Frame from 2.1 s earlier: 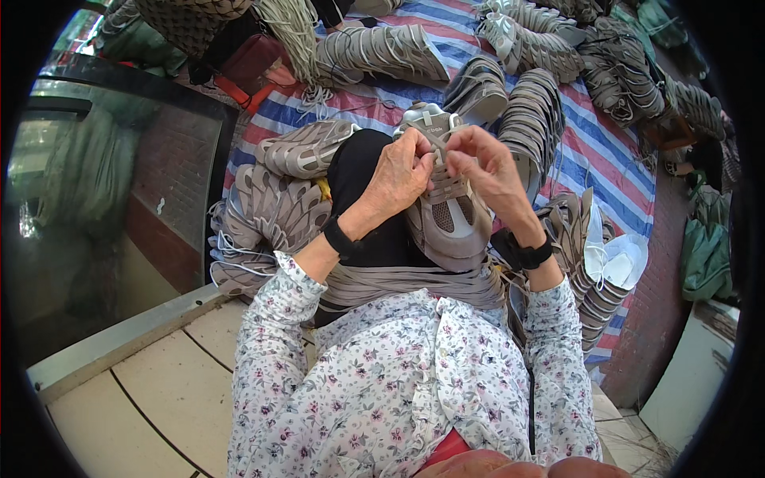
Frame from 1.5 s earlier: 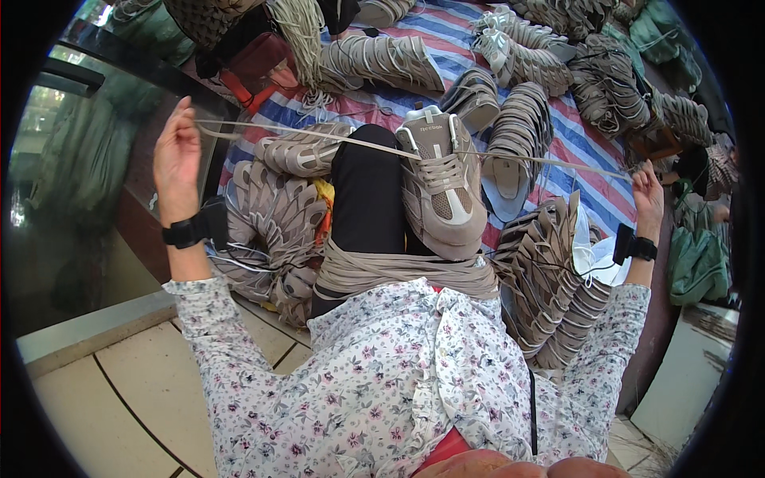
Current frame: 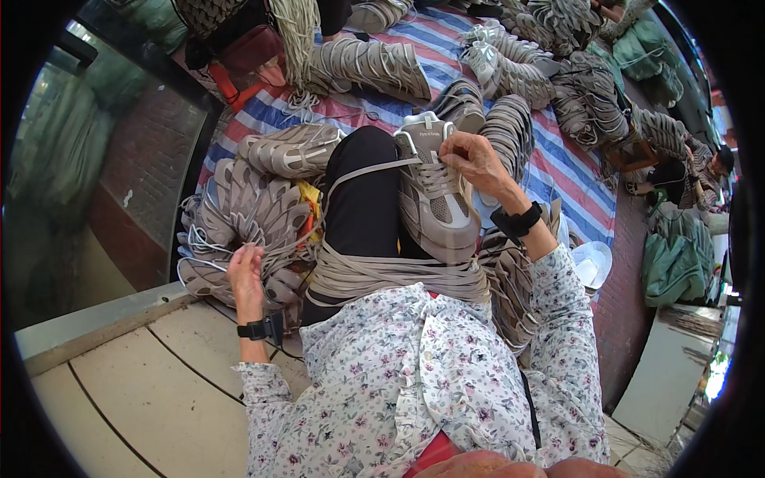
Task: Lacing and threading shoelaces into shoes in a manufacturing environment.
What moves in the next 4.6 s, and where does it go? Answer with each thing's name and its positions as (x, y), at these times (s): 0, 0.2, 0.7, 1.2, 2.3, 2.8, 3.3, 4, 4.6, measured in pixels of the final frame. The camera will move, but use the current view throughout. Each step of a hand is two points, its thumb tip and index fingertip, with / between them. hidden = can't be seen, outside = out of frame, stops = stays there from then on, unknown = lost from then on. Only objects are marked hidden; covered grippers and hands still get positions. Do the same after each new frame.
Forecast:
flat taupe shoelace: (428, 170) (429, 169) (427, 171) (400, 167) (434, 171) (436, 174) (440, 176) (435, 174) (434, 175)
left hand: (248, 246)/(250, 242) (269, 244)/(271, 240) (271, 244)/(274, 242) (301, 201)/(308, 203) (401, 161)/(401, 166) (415, 170)/(409, 177) (425, 158)/(417, 159) (417, 153)/(418, 160) (426, 180)/(420, 178)
right hand: (452, 160)/(446, 157) (451, 150)/(447, 147) (445, 157)/(439, 149) (413, 191)/(403, 176) (369, 285)/(375, 277) (359, 327)/(370, 322) (354, 311)/(365, 305) (464, 176)/(461, 167) (449, 166)/(444, 156)

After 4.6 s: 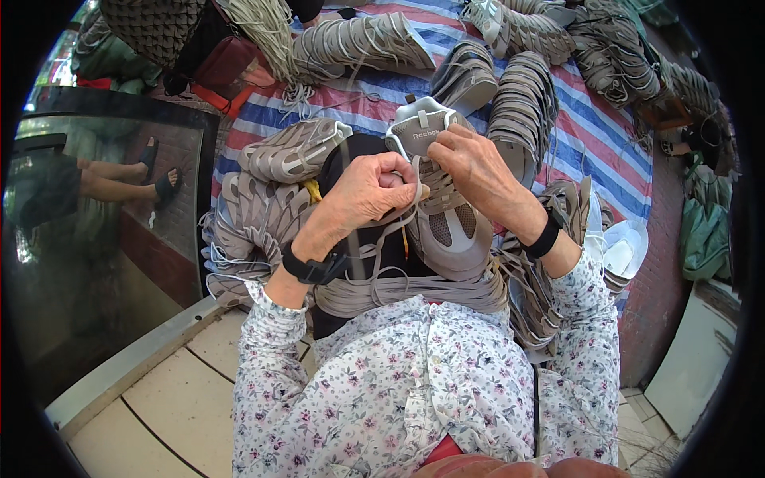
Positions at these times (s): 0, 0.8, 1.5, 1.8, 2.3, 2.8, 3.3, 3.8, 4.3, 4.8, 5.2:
flat taupe shoelace: (432, 180) (438, 172) (431, 167) (431, 169) (431, 171) (432, 172) (433, 169) (427, 183) (460, 146) (438, 162) (434, 168)
left hand: (422, 192)/(417, 186) (408, 165)/(400, 165) (298, 155)/(309, 153) (203, 158)/(216, 151) (379, 162)/(380, 148) (379, 171)/(377, 180) (216, 186)/(228, 180) (98, 274)/(96, 257) (243, 185)/(252, 159) (400, 169)/(393, 176) (389, 157)/(391, 169)
right hand: (450, 165)/(442, 156) (479, 149)/(475, 141) (665, 164)/(665, 164) (639, 154)/(640, 149) (453, 159)/(455, 154) (464, 148)/(469, 145) (514, 153)/(513, 147) (623, 135)/(616, 123) (643, 231)/(640, 229) (602, 224)/(600, 221) (545, 181)/(542, 176)

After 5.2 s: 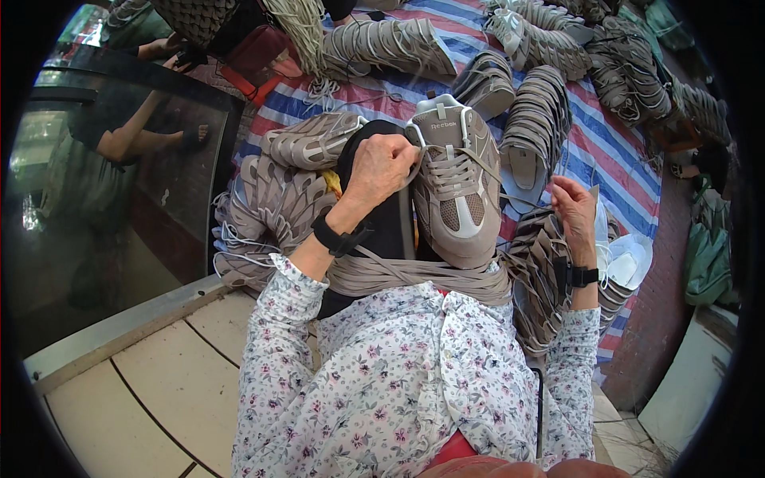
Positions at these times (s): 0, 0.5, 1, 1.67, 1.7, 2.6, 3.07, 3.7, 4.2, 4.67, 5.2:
flat taupe shoelace: (451, 163) (453, 163) (453, 163) (454, 175) (455, 175) (421, 186) (459, 162) (451, 165) (446, 158) (453, 160) (453, 161)
left hand: (411, 147)/(412, 158) (420, 157)/(413, 166) (423, 152)/(413, 161) (425, 158)/(420, 167) (426, 157)/(421, 166) (413, 155)/(412, 161) (455, 128)/(458, 130) (444, 133)/(442, 133) (288, 121)/(289, 118) (224, 148)/(226, 148) (202, 178)/(203, 180)
right hand: (555, 186)/(552, 181) (498, 151)/(492, 146) (475, 139)/(476, 135) (446, 150)/(441, 143) (445, 150)/(440, 142) (434, 172)/(431, 159) (555, 122)/(545, 125) (525, 127)/(519, 131) (471, 159)/(473, 146) (489, 149)/(485, 139) (485, 147)/(473, 139)

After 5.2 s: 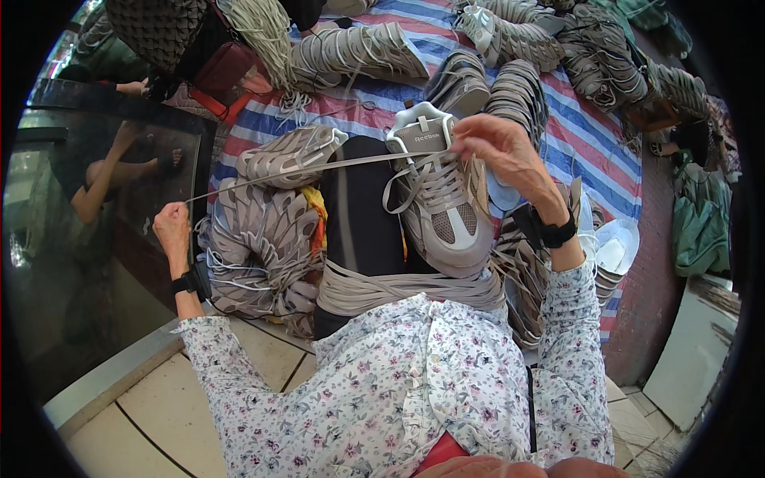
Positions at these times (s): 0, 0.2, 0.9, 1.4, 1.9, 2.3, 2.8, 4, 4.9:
left hand: (182, 205)/(183, 206) (183, 201)/(184, 201) (414, 165)/(410, 162) (396, 170)/(399, 172) (391, 153)/(400, 137) (407, 186)/(417, 180) (401, 176)/(411, 168) (403, 175)/(409, 169) (420, 173)/(412, 167)
right hand: (461, 151)/(449, 144) (465, 145)/(454, 140) (447, 149)/(449, 146) (521, 89)/(515, 87) (504, 111)/(499, 102) (462, 174)/(450, 166) (456, 172)/(445, 160) (462, 163)/(465, 162) (462, 165)/(460, 164)

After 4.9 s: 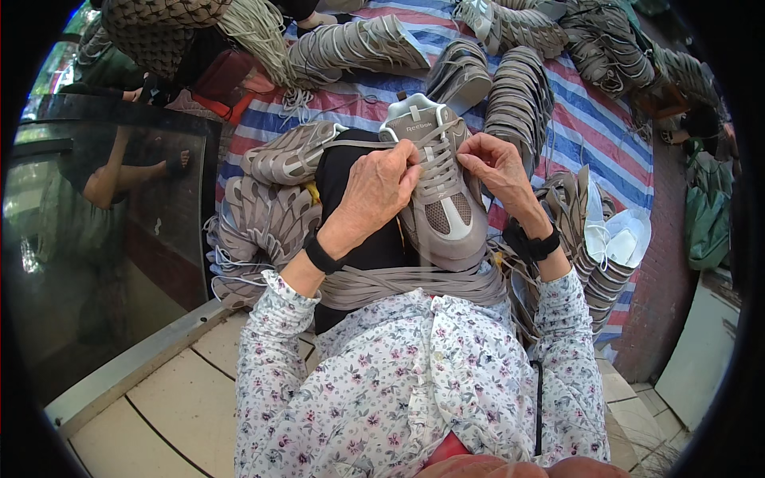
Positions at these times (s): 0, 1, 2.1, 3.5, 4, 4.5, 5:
left hand: (418, 166)/(410, 160) (346, 161)/(343, 172) (87, 273)/(92, 254) (387, 146)/(389, 154) (396, 151)/(397, 159) (401, 157)/(398, 164) (399, 157)/(395, 163)
right hand: (461, 156)/(459, 155) (484, 128)/(482, 125) (594, 142)/(593, 136) (462, 125)/(468, 130) (449, 122)/(452, 118) (423, 143)/(427, 139) (421, 147)/(415, 142)

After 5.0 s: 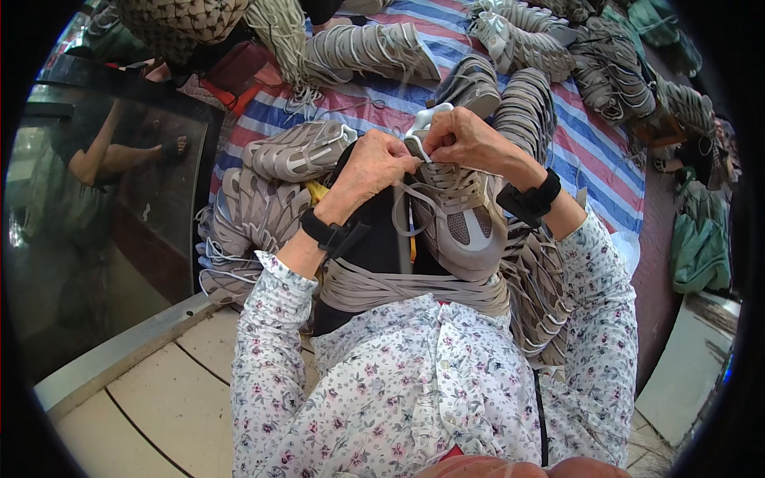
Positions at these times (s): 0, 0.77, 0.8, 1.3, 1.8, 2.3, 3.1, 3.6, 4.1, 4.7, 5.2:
flat taupe shoelace: (443, 180) (451, 188) (450, 188) (448, 183) (453, 177) (464, 176) (451, 171) (455, 180) (442, 183) (440, 184) (451, 171)
left hand: (414, 165)/(408, 170) (422, 164)/(421, 178) (420, 163)/(420, 178) (416, 159)/(411, 168) (410, 155)/(410, 161) (448, 168)/(441, 163) (422, 162)/(414, 164) (453, 149)/(456, 141) (447, 146)/(441, 145) (436, 126)/(427, 124) (273, 153)/(275, 149)
right hand: (437, 157)/(431, 151) (441, 161)/(435, 156) (440, 161)/(434, 156) (434, 159)/(428, 154) (481, 118)/(473, 114) (511, 90)/(503, 94) (570, 57)/(563, 55) (481, 152)/(479, 146) (462, 167)/(468, 157) (456, 168)/(460, 155) (489, 158)/(495, 168)

